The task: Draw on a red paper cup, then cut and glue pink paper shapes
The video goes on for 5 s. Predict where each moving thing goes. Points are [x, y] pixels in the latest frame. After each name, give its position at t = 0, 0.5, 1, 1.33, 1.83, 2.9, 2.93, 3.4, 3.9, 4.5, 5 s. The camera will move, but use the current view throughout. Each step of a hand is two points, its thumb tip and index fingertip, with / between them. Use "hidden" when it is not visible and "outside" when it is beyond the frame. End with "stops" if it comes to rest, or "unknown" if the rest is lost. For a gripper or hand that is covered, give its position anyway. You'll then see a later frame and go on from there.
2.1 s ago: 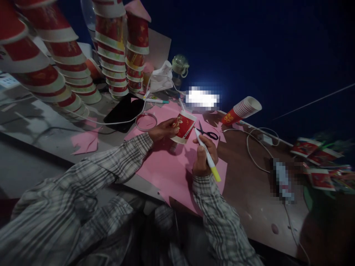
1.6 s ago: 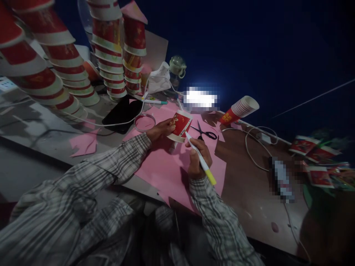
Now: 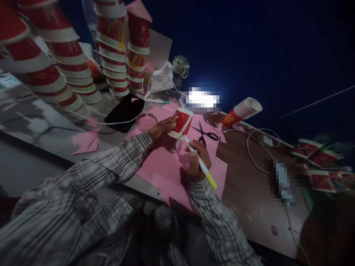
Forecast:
left hand: [176, 124]/[181, 123] [176, 123]/[182, 123] [177, 124]/[183, 123] [178, 125]/[182, 125] [180, 127]/[183, 126] stops

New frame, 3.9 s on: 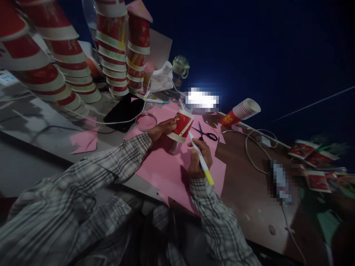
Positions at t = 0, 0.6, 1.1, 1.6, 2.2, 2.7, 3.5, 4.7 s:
white and yellow marker: [201, 158] [202, 162] [204, 161] [206, 163] [212, 158] [212, 158] [210, 159] [207, 155]
right hand: [192, 151]/[192, 141] [193, 152]/[191, 143] [196, 151]/[192, 143] [198, 152]/[194, 144] [202, 149]/[200, 142] [201, 148]/[200, 141] [200, 148]/[199, 141] [199, 148]/[203, 134]

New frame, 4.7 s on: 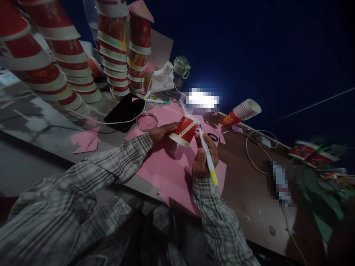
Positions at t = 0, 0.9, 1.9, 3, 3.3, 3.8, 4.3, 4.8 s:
white and yellow marker: [208, 156] [203, 163] [204, 159] [210, 159] [209, 159] [212, 158] [210, 160] [201, 159]
left hand: [180, 125]/[191, 127] [186, 136]/[182, 126] [184, 138]/[187, 128] [185, 139]/[188, 127] [185, 137]/[188, 127] [185, 139]/[188, 127] [186, 139]/[183, 124] [184, 143]/[189, 122]
right hand: [199, 149]/[203, 135] [193, 157]/[197, 140] [195, 150]/[198, 139] [201, 148]/[201, 140] [199, 148]/[200, 138] [203, 148]/[201, 139] [201, 151]/[202, 140] [192, 150]/[194, 139]

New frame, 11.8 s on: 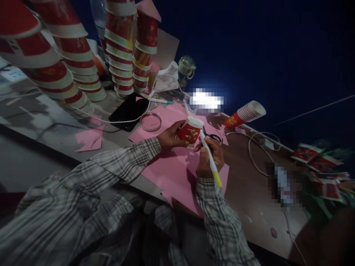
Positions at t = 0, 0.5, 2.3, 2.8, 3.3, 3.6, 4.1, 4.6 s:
red paper cup: [191, 131] [188, 126] hidden [181, 120] stops
white and yellow marker: [211, 160] [216, 156] [187, 149] [199, 146] [205, 155] stops
white glue stick: hidden hidden [177, 143] [188, 134] [190, 143] [190, 146] [189, 145] [188, 144]
right hand: [201, 148]/[202, 139] [213, 143]/[215, 132] [183, 146]/[181, 135] [192, 141]/[195, 131] [196, 144]/[196, 133] [198, 144]/[196, 136] [197, 143]/[193, 137] [197, 141]/[194, 136]

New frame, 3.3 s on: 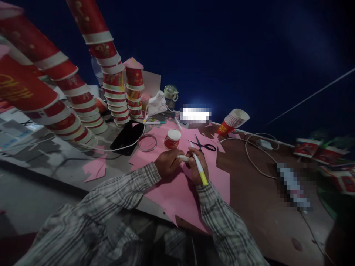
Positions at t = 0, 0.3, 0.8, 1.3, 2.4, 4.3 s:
red paper cup: [172, 139] [172, 139] [172, 139] [172, 140] [165, 131] [158, 120]
white and yellow marker: [200, 168] [201, 168] [201, 167] [200, 166] [200, 158] hidden
white glue stick: [184, 158] [185, 161] [185, 160] [184, 159] [188, 150] hidden
left hand: [182, 158]/[185, 156] [183, 163]/[187, 160] [185, 164]/[187, 159] [176, 151]/[173, 137] [167, 138]/[163, 122] [157, 132]/[158, 127]
right hand: [190, 158]/[188, 149] [191, 159]/[189, 151] [190, 157]/[186, 152] [191, 156]/[189, 150] [193, 152]/[194, 145] unknown

